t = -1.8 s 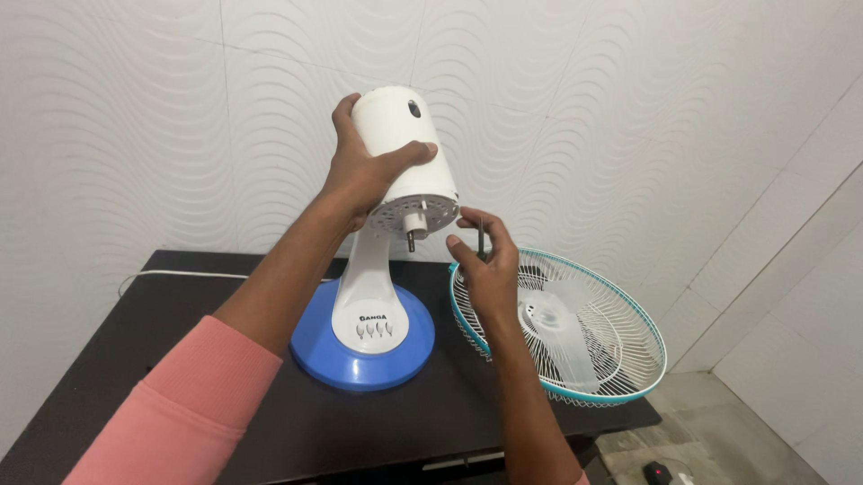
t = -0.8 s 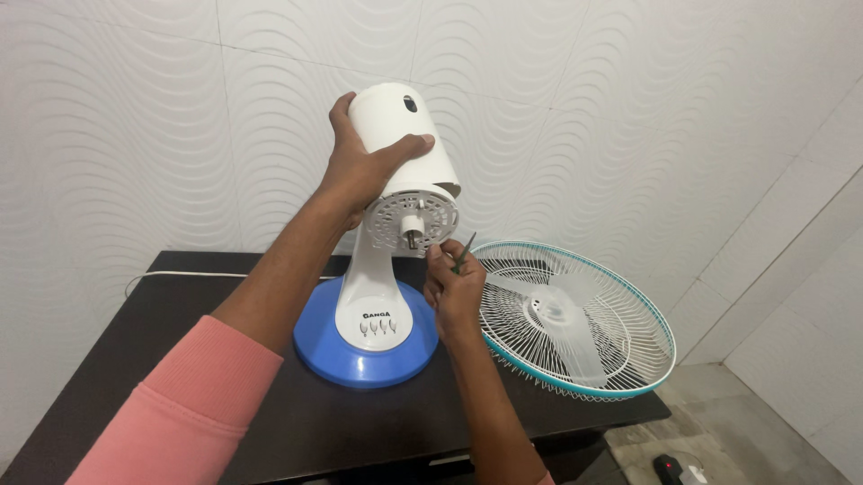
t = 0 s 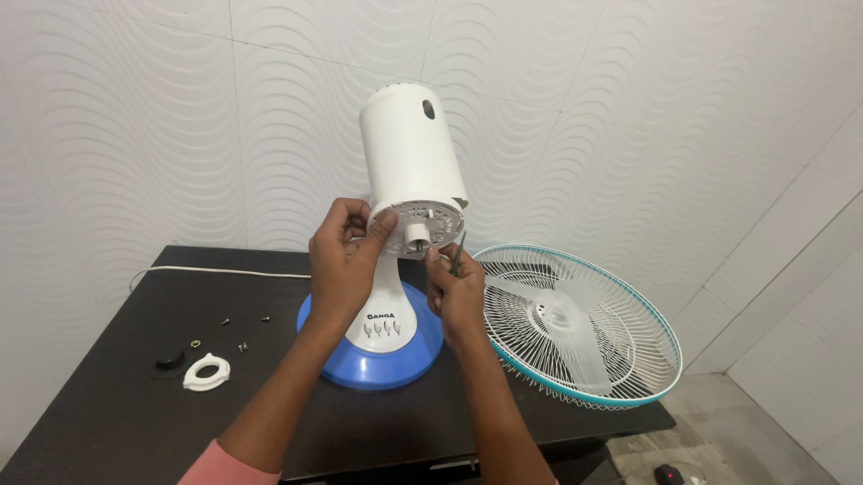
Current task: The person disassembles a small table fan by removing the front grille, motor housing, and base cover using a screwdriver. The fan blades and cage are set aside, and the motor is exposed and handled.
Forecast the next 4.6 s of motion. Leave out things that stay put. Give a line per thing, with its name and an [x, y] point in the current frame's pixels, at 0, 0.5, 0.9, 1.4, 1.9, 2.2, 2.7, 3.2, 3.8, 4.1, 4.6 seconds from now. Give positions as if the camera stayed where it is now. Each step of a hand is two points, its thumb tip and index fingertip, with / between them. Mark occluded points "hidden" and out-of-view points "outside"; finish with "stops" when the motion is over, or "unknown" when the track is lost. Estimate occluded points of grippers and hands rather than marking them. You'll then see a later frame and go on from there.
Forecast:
green-handled screwdriver: [457, 255] [455, 247] [434, 242] [427, 212] [452, 195] [492, 219] [483, 215] [489, 252] [456, 285] [446, 290] [437, 300]
round white slotted motor cover plate: [418, 229] [415, 229] [412, 230] [410, 227] [407, 236] [411, 244] [412, 262] [348, 282] [210, 294] stops
left hand: [394, 211]/[379, 216] [392, 214]/[382, 216] [391, 217]/[381, 216] [409, 211]/[376, 209] [405, 210]/[380, 224] [407, 214]/[388, 227] [394, 220]/[386, 226] [321, 244]/[320, 242] [179, 293]/[178, 294] [192, 297]/[179, 288] [174, 295]/[170, 280]
right hand: [430, 248]/[423, 255] [454, 251]/[446, 255] [422, 237]/[424, 229] [430, 221]/[435, 226] [458, 203]/[457, 217] [448, 209]/[464, 229] [438, 210]/[468, 236] [447, 248]/[469, 270] [435, 279]/[442, 299] [424, 285]/[431, 305] [417, 293]/[429, 311]

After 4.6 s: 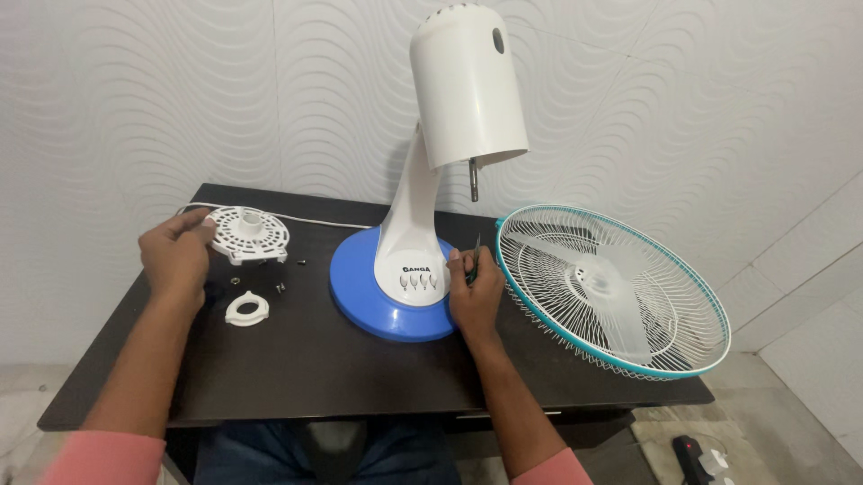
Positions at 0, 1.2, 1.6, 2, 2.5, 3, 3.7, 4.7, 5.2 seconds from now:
green-handled screwdriver: [475, 261] [470, 256] [498, 248] [530, 154] [540, 130] [544, 124] [502, 157] [592, 124] [356, 183]
white cylindrical motor housing: [468, 86] [490, 75] [483, 84] [475, 81] [473, 71] [470, 70] [459, 75] outside [238, 126]
table fan body with blue base and motor: [410, 232] [416, 228] [416, 230] [411, 229] [414, 220] [415, 219] [414, 216] [415, 193] [415, 193]
left hand: [210, 231]/[206, 215] [455, 128]/[476, 20] [470, 119]/[453, 37] [486, 114]/[458, 36] [476, 101]/[425, 18] [485, 89]/[425, 24] [431, 51]/[421, 43] outside [231, 114]/[182, 83]
right hand: [455, 253]/[465, 272] [452, 256]/[460, 268] [492, 231]/[473, 237] [527, 133]/[507, 151] [530, 114]/[507, 135] [537, 107]/[503, 119] [545, 102]/[488, 117] [572, 99]/[562, 131] [324, 179]/[358, 200]

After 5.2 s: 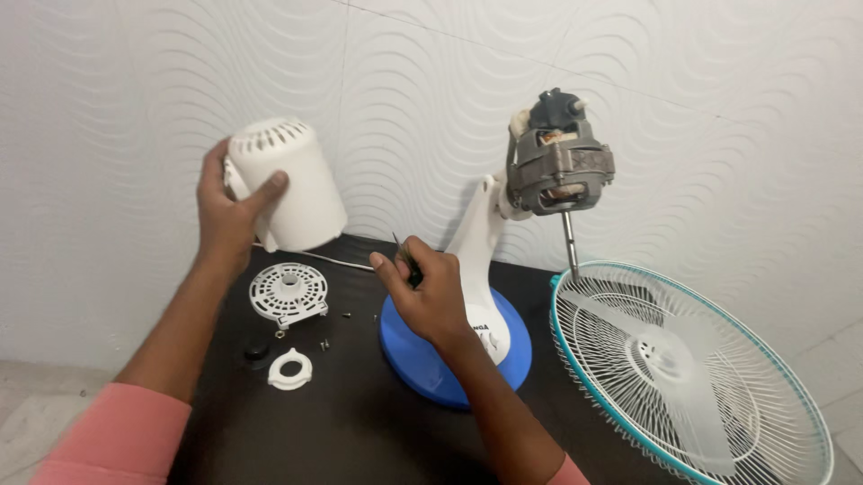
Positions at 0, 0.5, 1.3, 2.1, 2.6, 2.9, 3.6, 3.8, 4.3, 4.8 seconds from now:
green-handled screwdriver: [407, 260] [391, 258] [386, 255] [647, 229] [618, 205] [612, 210] [608, 210] [595, 206] [605, 200] [607, 191]
white cylindrical motor housing: [289, 185] [343, 228] [347, 236] stops
table fan body with blue base and motor: [475, 263] [475, 263] [475, 263] [483, 299] [483, 280] [481, 278] [482, 265] stops
left hand: [283, 176]/[238, 139] [345, 237]/[315, 184] [335, 239]/[295, 172] [558, 259]/[511, 136] [573, 228]/[559, 135] [574, 218]/[544, 115] [578, 167]/[527, 103] [571, 171]/[520, 103] [564, 172]/[517, 101] [562, 181]/[512, 112]
right hand: [374, 255]/[409, 279] [369, 258]/[385, 266] [380, 253]/[375, 245] [674, 189]/[621, 201] [617, 186]/[591, 206] [602, 194]/[594, 212] [599, 189]/[592, 210] [584, 186]/[580, 209] [576, 200]/[591, 170] [592, 195]/[602, 152]

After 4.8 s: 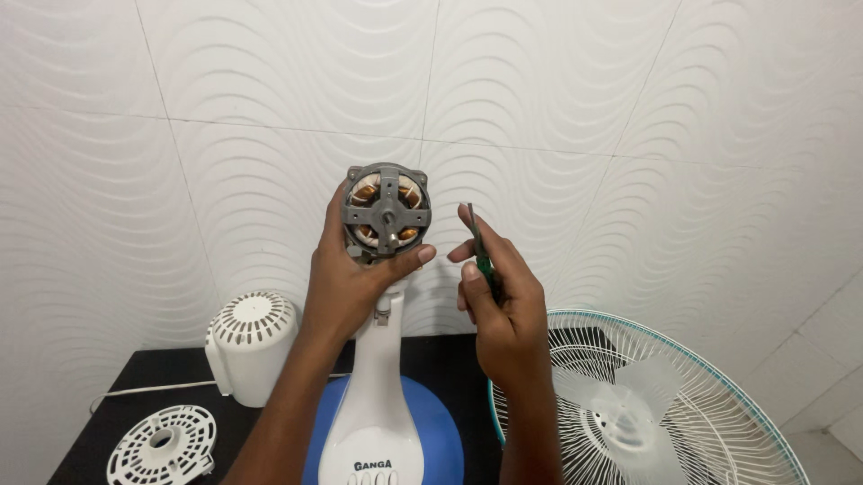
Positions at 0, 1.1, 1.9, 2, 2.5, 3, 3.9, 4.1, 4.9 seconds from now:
green-handled screwdriver: [483, 256] [496, 242] [491, 233] [497, 235] [513, 240] [503, 249] [526, 257] [522, 258] [514, 259]
table fan body with blue base and motor: [378, 353] [368, 326] [388, 333] [390, 333] [396, 333] [401, 334] [405, 333] [403, 333] [405, 325]
left hand: [430, 255]/[367, 180] [369, 284]/[393, 256] [361, 299]/[414, 252] [359, 297]/[419, 257] [387, 284]/[397, 241] [395, 286]/[395, 225] [391, 269]/[397, 228] [377, 254]/[398, 230] [402, 258]/[384, 216]
right hand: [466, 266]/[468, 211] [483, 247]/[472, 224] [479, 244]/[460, 251] [481, 246]/[462, 251] [496, 247]/[478, 257] [485, 260]/[474, 258] [484, 258]/[488, 276] [484, 258]/[480, 268] [533, 248]/[509, 255]

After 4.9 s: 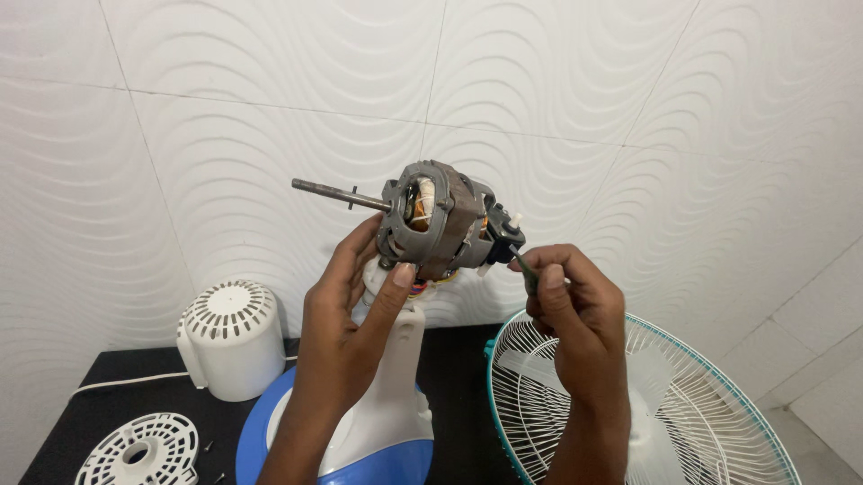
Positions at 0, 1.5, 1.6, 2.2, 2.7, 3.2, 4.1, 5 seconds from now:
green-handled screwdriver: [527, 272] [526, 256] [527, 254] [532, 253] [556, 275] [575, 276] [480, 289] [489, 286]
table fan body with blue base and motor: [401, 337] [397, 353] [398, 353] [396, 349] [399, 344] [405, 346] [415, 342] [418, 373]
left hand: [406, 270]/[384, 220] [455, 264]/[400, 201] [457, 264]/[404, 201] [336, 205]/[339, 205] [424, 265]/[361, 197] [454, 259]/[432, 222] [404, 233]/[418, 224] [380, 306]/[382, 265]
right hand: [550, 262]/[521, 268] [489, 254]/[480, 251] [491, 254]/[480, 253] [496, 248]/[484, 263] [498, 242]/[483, 260] [528, 247]/[516, 280] [450, 273]/[428, 278] [451, 267]/[405, 306]

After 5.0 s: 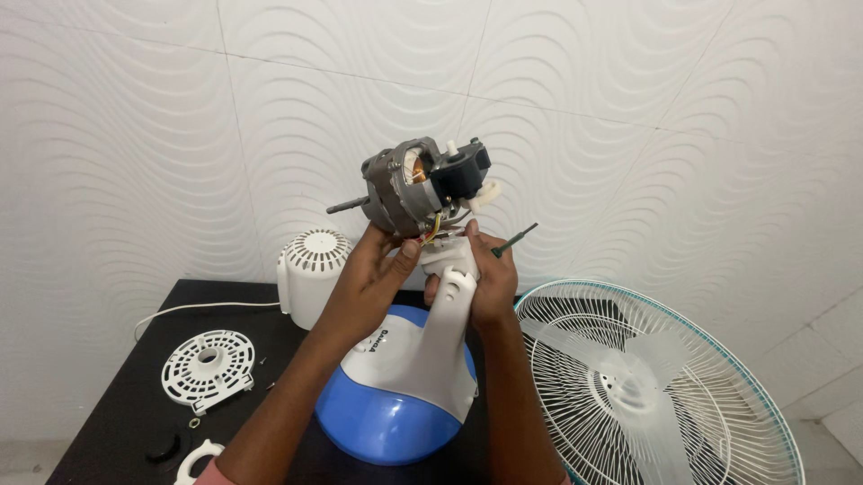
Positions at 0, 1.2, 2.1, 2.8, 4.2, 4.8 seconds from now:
green-handled screwdriver: [512, 241] [504, 221] [519, 208] [489, 222] [524, 357] [597, 399]
table fan body with blue base and motor: [442, 310] [444, 294] [457, 285] [441, 300] [441, 309] [478, 342]
left hand: [415, 245]/[418, 214] [378, 213]/[423, 228] [424, 210]/[452, 213] [448, 269]/[438, 235] [463, 232]/[446, 226] [488, 230]/[490, 239]
right hand: [479, 221]/[436, 253] [534, 228]/[514, 232] [534, 224]/[537, 215] [492, 243]/[486, 238] [536, 365]/[506, 373] [614, 420]/[566, 426]

